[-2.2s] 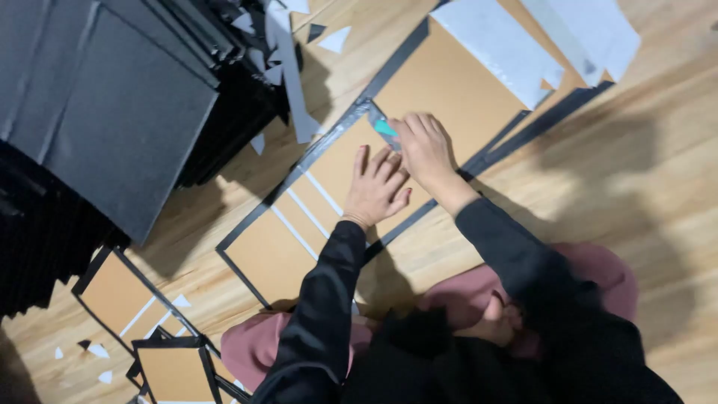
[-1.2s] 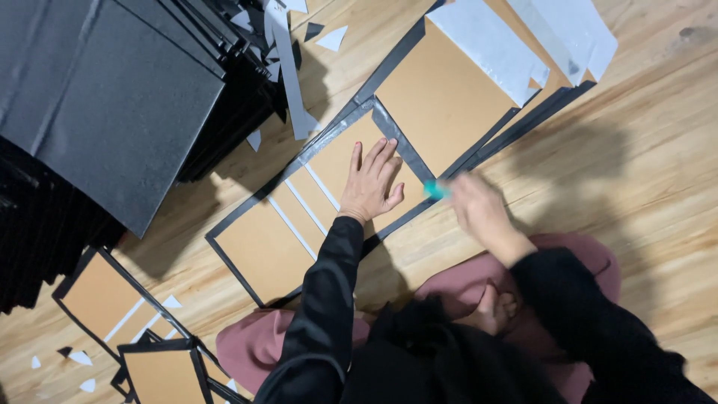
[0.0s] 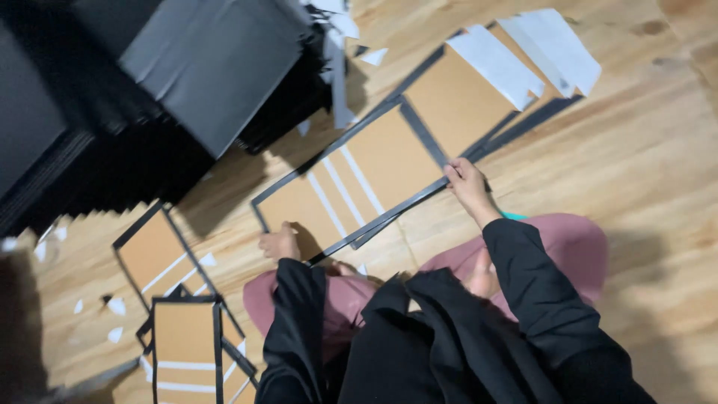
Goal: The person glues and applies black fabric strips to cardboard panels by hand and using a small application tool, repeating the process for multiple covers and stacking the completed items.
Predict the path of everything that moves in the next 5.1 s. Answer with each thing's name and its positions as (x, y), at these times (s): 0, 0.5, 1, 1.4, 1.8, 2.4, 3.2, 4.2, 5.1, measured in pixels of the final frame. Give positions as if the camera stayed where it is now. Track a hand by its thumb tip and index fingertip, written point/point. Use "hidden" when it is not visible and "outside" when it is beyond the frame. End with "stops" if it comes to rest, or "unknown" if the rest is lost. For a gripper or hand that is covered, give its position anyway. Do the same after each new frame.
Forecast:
teal plastic application tool: (514, 217) (514, 217) (514, 217) (514, 217) (514, 217) (488, 211) (483, 160) (486, 148) (384, 163)
black-covered cardboard panel with narrow flap: (350, 182) (412, 138) (166, 66) (197, 36) (213, 36) stops
black-covered cardboard panel with wide flap: (460, 101) (460, 101) (460, 101) (460, 101) (421, 134) (337, 178) (328, 168) (323, 195) (314, 188)
left hand: (284, 223)/(261, 235) (284, 171)/(271, 157) (146, 169)/(167, 166) (203, 89)/(201, 85) (313, 176)/(301, 143) (343, 218)/(331, 196) (401, 149)/(424, 116) (403, 192)/(404, 163) (378, 174)/(372, 154)
right hand: (450, 166)/(451, 162) (524, 148)/(558, 131) (292, 33)/(267, 44) (331, 65)/(293, 41) (530, 70)/(546, 60) (505, 209)/(497, 194) (480, 171)/(487, 154) (491, 153)/(493, 146) (384, 160)/(385, 157)

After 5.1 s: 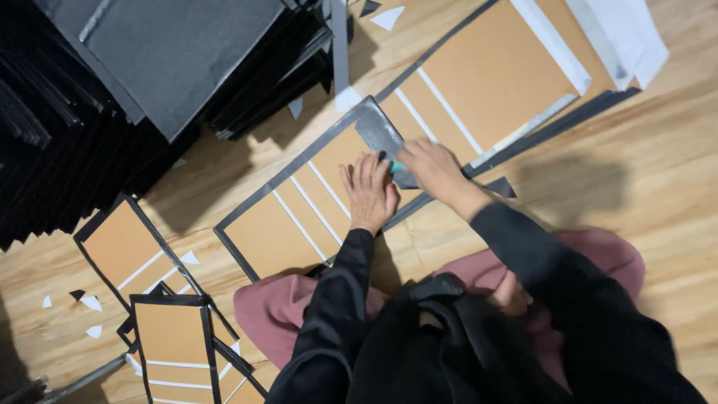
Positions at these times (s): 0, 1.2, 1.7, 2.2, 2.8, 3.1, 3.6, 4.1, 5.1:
teal plastic application tool: (398, 167) (564, 133) (531, 135) (507, 135) (539, 110) (499, 115) (489, 128) (487, 104) (539, 204)
black-covered cardboard panel with wide flap: (316, 200) (311, 217) stops
black-covered cardboard panel with narrow flap: (466, 101) (429, 122) (409, 120) (396, 121) (406, 126) (405, 125) (403, 125) (402, 127) (400, 139)
left hand: (393, 184)/(387, 161) (454, 211)/(448, 176) (522, 119)/(562, 109) (475, 138)/(512, 111) (498, 140)/(514, 112) (496, 139)/(501, 118) (496, 136)/(492, 120) (491, 133)/(492, 104) (486, 180)/(486, 146)
right hand: (400, 165)/(401, 162) (547, 138)/(556, 134) (530, 150)/(542, 143) (510, 150)/(519, 137) (552, 124)/(559, 104) (511, 130)/(519, 109) (511, 141)/(510, 129) (507, 111)/(511, 110) outside

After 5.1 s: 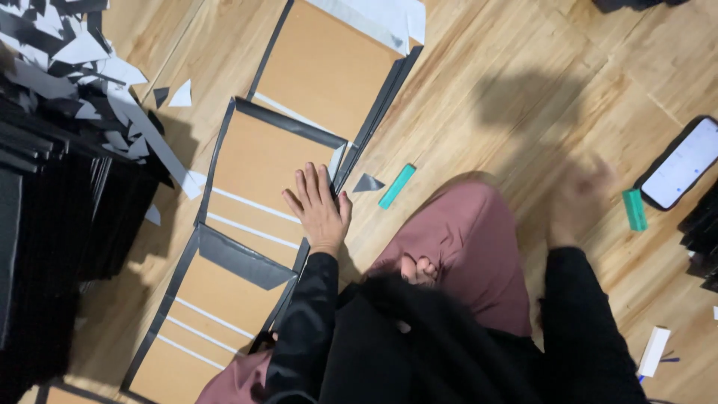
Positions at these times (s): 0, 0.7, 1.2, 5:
right hand: (580, 166)/(596, 159) (653, 201)/(664, 204) (657, 199)/(685, 210) unknown

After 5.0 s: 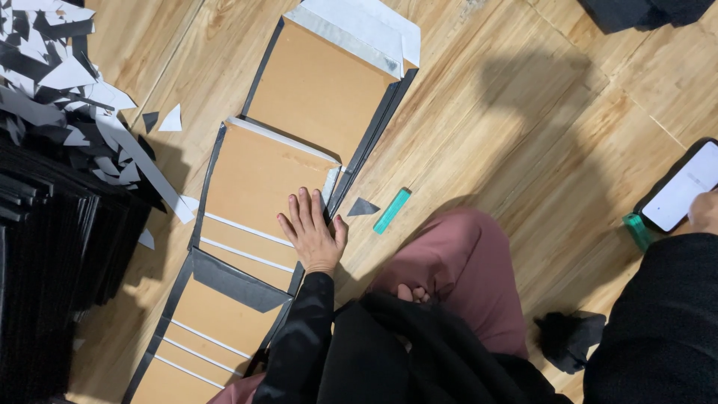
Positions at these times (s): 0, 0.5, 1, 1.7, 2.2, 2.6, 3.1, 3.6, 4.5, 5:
teal plastic application tool: (392, 210) (392, 210) (392, 210) (392, 210) (392, 210) (392, 210) (392, 210) (383, 214) (250, 143) (372, 194)
black-covered cardboard panel with narrow flap: (254, 210) (256, 208) (258, 207) (258, 216) (251, 214) (248, 203) (246, 206) (250, 220) (226, 222) (234, 241)
left hand: (339, 216)/(317, 190) (341, 213)/(318, 187) (341, 213)/(319, 187) (344, 204)/(309, 177) (332, 175)/(320, 141) (326, 171)/(314, 143) (322, 171)/(311, 153) (325, 191)/(312, 159) (316, 194)/(305, 167) (317, 202)/(305, 178)

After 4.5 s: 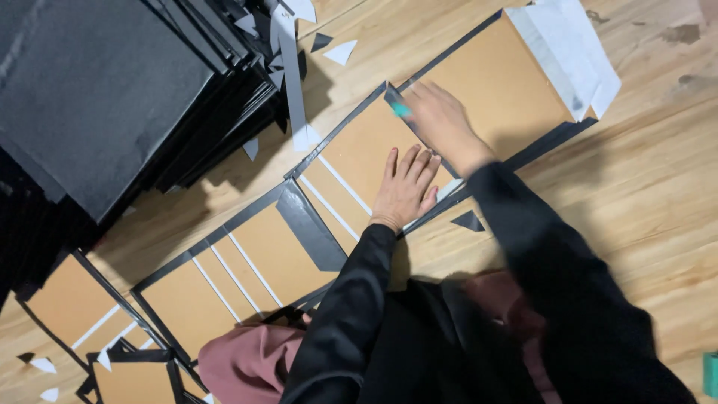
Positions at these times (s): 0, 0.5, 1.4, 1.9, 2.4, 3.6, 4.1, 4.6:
teal plastic application tool: (401, 110) (480, 214) (512, 239) (512, 239) (512, 239) (511, 187) (498, 155) (391, 131)
black-covered cardboard panel with wide flap: (236, 275) (236, 275) (238, 275) (332, 221) (239, 292) (233, 283) stops
black-covered cardboard panel with narrow flap: (359, 174) (357, 195) (234, 220) stops
black-covered cardboard panel with narrow flap: (494, 90) (494, 90) (494, 90) (494, 90) (494, 90) (350, 176) stops
left hand: (437, 189)/(440, 158) (433, 196)/(435, 168) (186, 319)/(161, 323) (226, 279)/(217, 278) (378, 253)/(372, 219) (436, 180)/(439, 172) (424, 205)/(436, 167) (419, 202)/(424, 176)
right hand: (408, 121)/(409, 106) (480, 218)/(486, 206) (319, 236)/(331, 223) (423, 158)/(442, 149) (399, 220)/(398, 212) (507, 200)/(518, 185) (501, 165)/(501, 154) (403, 134)/(405, 124)

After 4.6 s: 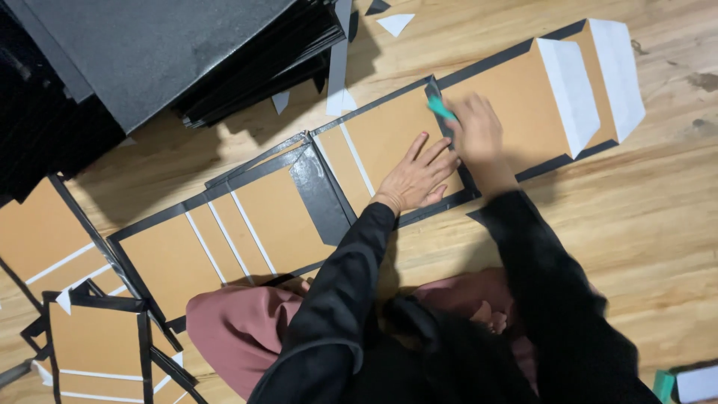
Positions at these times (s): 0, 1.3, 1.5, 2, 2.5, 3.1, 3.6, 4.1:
teal plastic application tool: (441, 109) (460, 176) (484, 221) (530, 248) (530, 248) (527, 243) (475, 150) (464, 155)
black-covered cardboard panel with narrow flap: (376, 151) (374, 157) (378, 155) (346, 165) (344, 174) stops
black-covered cardboard panel with wide flap: (505, 110) (505, 110) (505, 110) (505, 110) (409, 155) (405, 159) (405, 153) (402, 150)
left hand: (446, 187)/(456, 163) (435, 170)/(465, 145) (446, 171)/(469, 160) (415, 202)/(411, 190) (454, 170)/(491, 152) (456, 208)/(477, 170) (453, 204)/(465, 173) (451, 201)/(455, 177)
right hand: (445, 118)/(447, 108) (462, 185)/(470, 182) (481, 225)/(490, 210) (542, 146)/(542, 145) (494, 158)/(507, 152) (516, 250)/(536, 230) (470, 153)/(480, 147) (466, 160)/(479, 152)

